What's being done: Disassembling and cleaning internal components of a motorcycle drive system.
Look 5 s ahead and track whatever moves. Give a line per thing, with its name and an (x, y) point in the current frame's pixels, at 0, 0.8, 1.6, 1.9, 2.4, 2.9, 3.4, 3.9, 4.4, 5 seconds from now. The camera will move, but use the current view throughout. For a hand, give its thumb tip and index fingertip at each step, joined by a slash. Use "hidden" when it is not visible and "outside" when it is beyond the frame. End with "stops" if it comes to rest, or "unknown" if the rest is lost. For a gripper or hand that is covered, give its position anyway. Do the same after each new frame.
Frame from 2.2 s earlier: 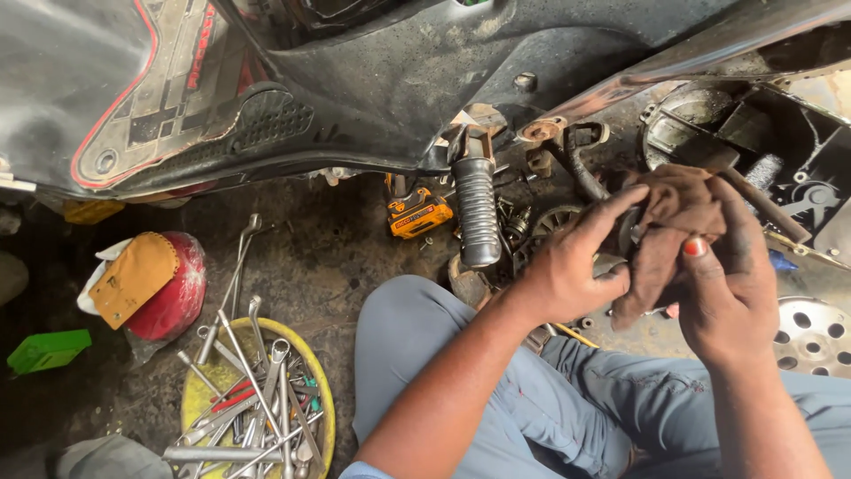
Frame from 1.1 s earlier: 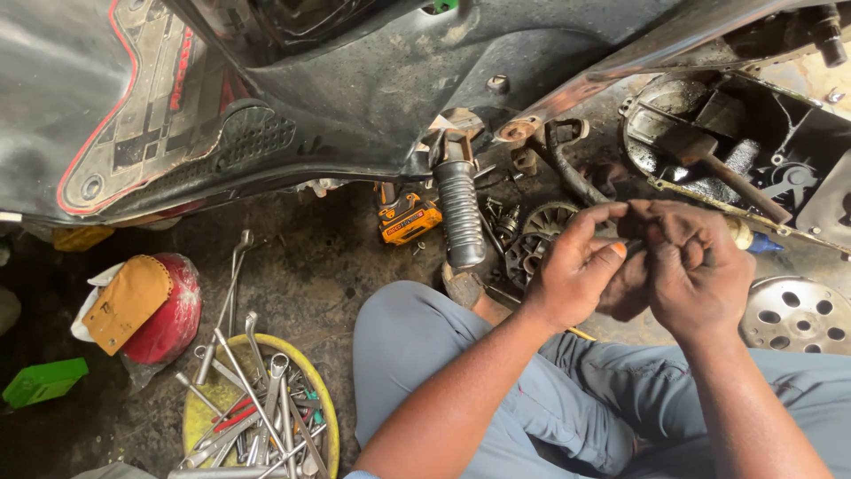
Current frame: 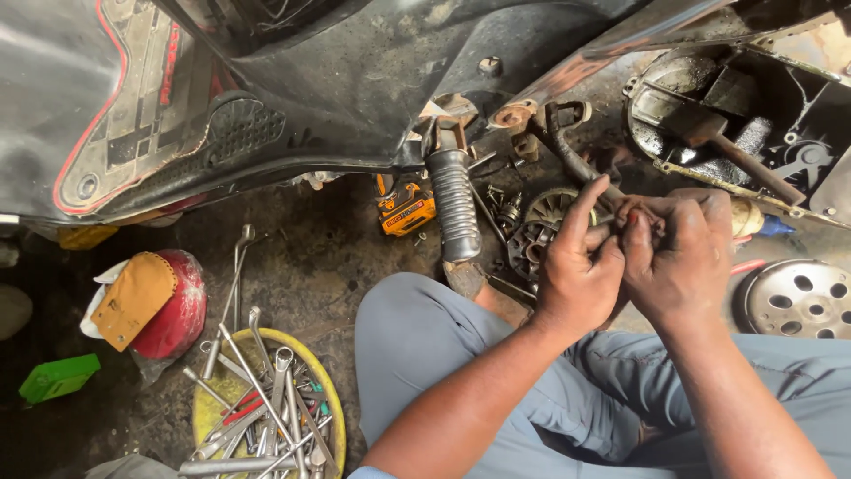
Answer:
brown cleaning rag: (644, 224) (689, 221) (672, 227) (681, 230) (700, 230) (672, 217) (666, 224) (704, 235) (688, 226) (677, 239)
round metal flanged bushing: (617, 234) (617, 201) (620, 243) (629, 256) (637, 227) (618, 214) (618, 239) (662, 236) (650, 247) (632, 212)
left hand: (618, 242)/(605, 179) (585, 205)/(586, 195) (641, 260)/(635, 232) (649, 268)/(636, 261) (637, 254)/(629, 248) (627, 234)/(617, 224) (629, 250)/(617, 247) (662, 263)/(639, 266) (664, 271)/(642, 261) (627, 235)/(618, 219)
right hand: (636, 220)/(648, 214) (720, 206)/(734, 176) (643, 245)/(668, 191) (653, 231)/(663, 208) (732, 204)/(745, 190) (713, 211)/(715, 178) (644, 238)/(661, 185) (720, 201)/(723, 206) (711, 198)/(718, 183) (701, 208)/(713, 185)

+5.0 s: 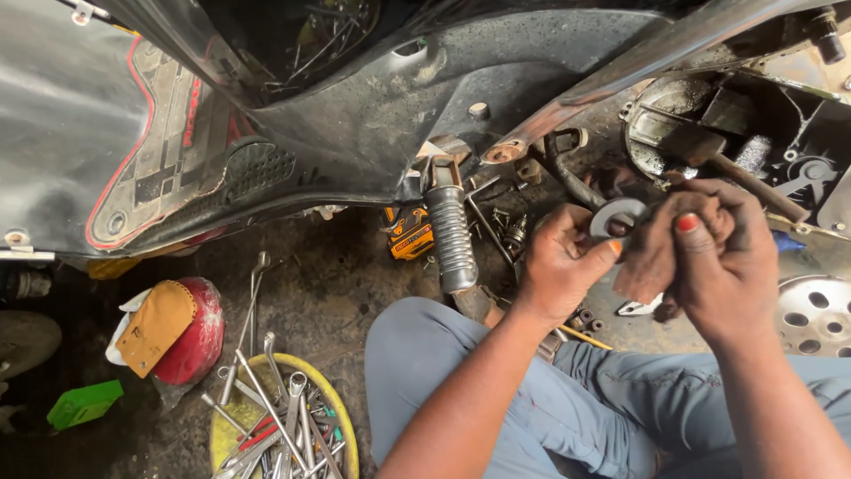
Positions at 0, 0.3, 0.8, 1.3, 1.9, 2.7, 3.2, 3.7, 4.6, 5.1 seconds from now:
brown cleaning rag: (662, 249) (680, 240) (674, 238) (665, 225) (683, 241) (711, 239) (638, 248) (604, 296) (643, 237) (644, 238)
round metal flanged bushing: (618, 224) (622, 224) (624, 223) (605, 219) (584, 215) (585, 218) (581, 238) (574, 264) (566, 296) (561, 271)
left hand: (615, 246)/(605, 231) (614, 231)/(627, 233) (606, 226)/(624, 236) (623, 240)/(623, 249) (569, 219)/(594, 229) (570, 218)/(590, 241) (576, 212)/(582, 226) (574, 236)/(581, 211) (565, 260)/(576, 240) (622, 304)/(641, 257)
right hand: (683, 218)/(695, 195) (697, 210)/(716, 197) (631, 248)/(641, 215) (694, 211)/(680, 190) (694, 233)/(675, 234) (726, 233)/(700, 233) (631, 237)/(642, 217) (598, 283)/(596, 264) (663, 235)/(666, 229) (651, 244)/(645, 235)

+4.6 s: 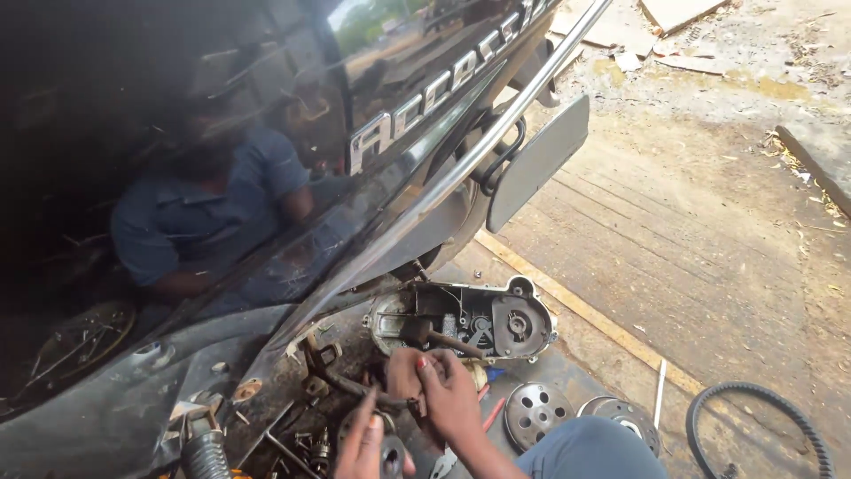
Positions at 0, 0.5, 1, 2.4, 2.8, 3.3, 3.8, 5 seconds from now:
brown cleaning rag: (407, 377) (419, 372) (404, 379) (411, 406) (398, 411) (411, 413) (387, 418) (376, 418)
round metal flanged bushing: (390, 455) (365, 438) (331, 413) (348, 398) (370, 403) (356, 404) (374, 428) hidden
left hand: (373, 423)/(377, 398) (412, 440)/(414, 392) (281, 394)/(331, 362) (295, 384)/(335, 383) (337, 378)/(375, 379) (318, 374)/(361, 388) (345, 380)/(382, 401) (346, 378)/(372, 421)
right hand: (417, 369)/(419, 363) (425, 375)/(419, 369) (409, 346)/(401, 341) (416, 347)/(394, 343) (388, 382)/(394, 392) (414, 362)/(420, 370) (377, 421)/(368, 403) (373, 427)/(354, 424)

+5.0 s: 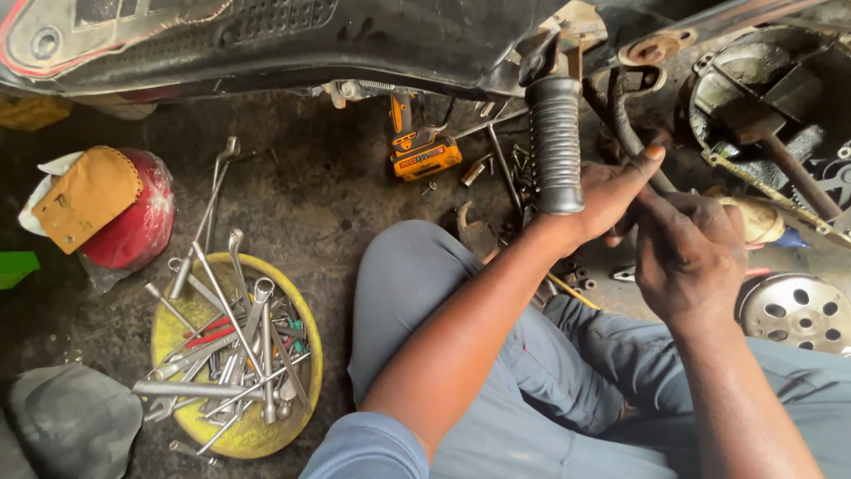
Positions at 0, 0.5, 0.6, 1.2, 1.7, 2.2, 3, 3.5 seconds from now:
brown cleaning rag: (665, 220) (657, 247) (649, 273) (672, 247) (715, 232) (741, 239) (794, 245) (715, 184)
round metal flanged bushing: hidden hidden hidden (684, 204) (680, 199) (693, 199) (658, 205) (654, 220)
left hand: (659, 154)/(625, 216) (681, 170)/(645, 191) (678, 170)/(652, 189) (678, 166)/(673, 187) (674, 167)/(668, 186) (688, 173)/(682, 184) (655, 165)/(679, 189) (653, 171)/(681, 207)
right hand: (646, 224)/(640, 207) (652, 234)/(658, 215) (655, 234)/(663, 221) (655, 242)/(672, 216) (648, 241)/(661, 231) (656, 239)/(670, 228) outside/(850, 208) (713, 199)/(730, 156)

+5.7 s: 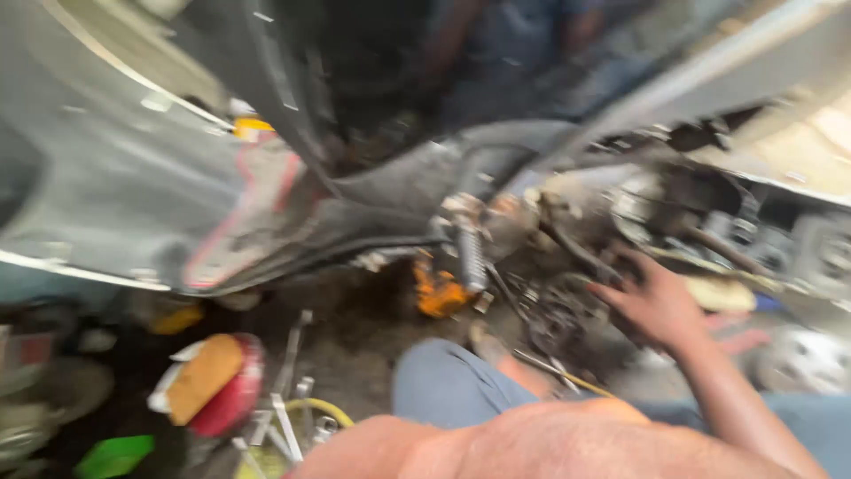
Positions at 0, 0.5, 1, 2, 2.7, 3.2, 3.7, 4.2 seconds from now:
brown cleaning rag: (622, 273) hidden hidden (573, 323) (564, 334) (558, 323) (561, 317) (631, 320)
right hand: (593, 292)/(619, 255) (533, 317)/(541, 298) (550, 342)/(551, 331) (575, 325)/(580, 309) (556, 340)/(562, 318) (575, 331)/(571, 301) (589, 311)/(590, 289) (665, 282)/(654, 276)

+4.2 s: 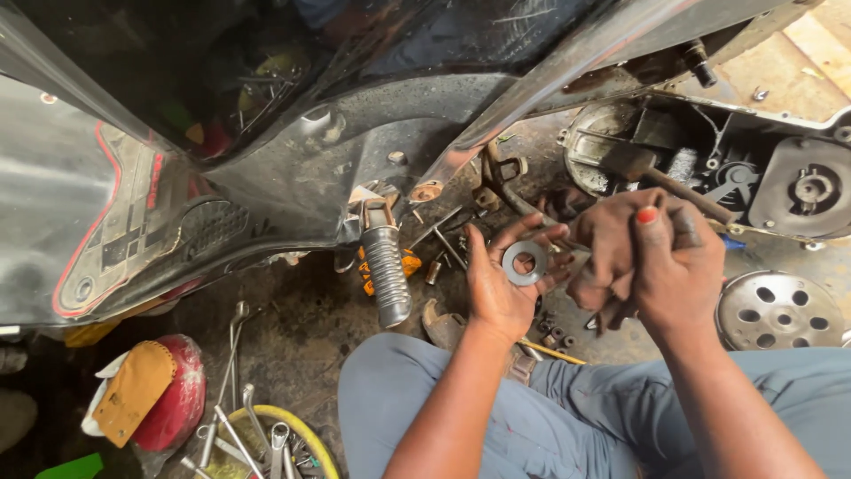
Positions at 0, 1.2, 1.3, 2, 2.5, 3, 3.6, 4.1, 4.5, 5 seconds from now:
brown cleaning rag: (614, 253) (560, 279) (563, 275) (541, 264) (549, 322) (552, 326) (556, 332) (557, 331) (525, 304) (504, 287)
round metal flanged bushing: (524, 262) (531, 257) (536, 247) (587, 234) (561, 252) (557, 262) (555, 268) (553, 268) (495, 249) (465, 240)
left hand: (467, 226)/(537, 220) (490, 223)/(534, 226) (484, 228)/(529, 225) unknown
right hand: (652, 208)/(641, 202) (530, 288)/(545, 233) (531, 284)/(550, 232) (572, 254)/(594, 227) (559, 280)/(589, 230) (553, 292)/(576, 235) (557, 299)/(580, 240) (554, 303)/(575, 243) (555, 291)/(564, 244) (542, 291)/(564, 297)

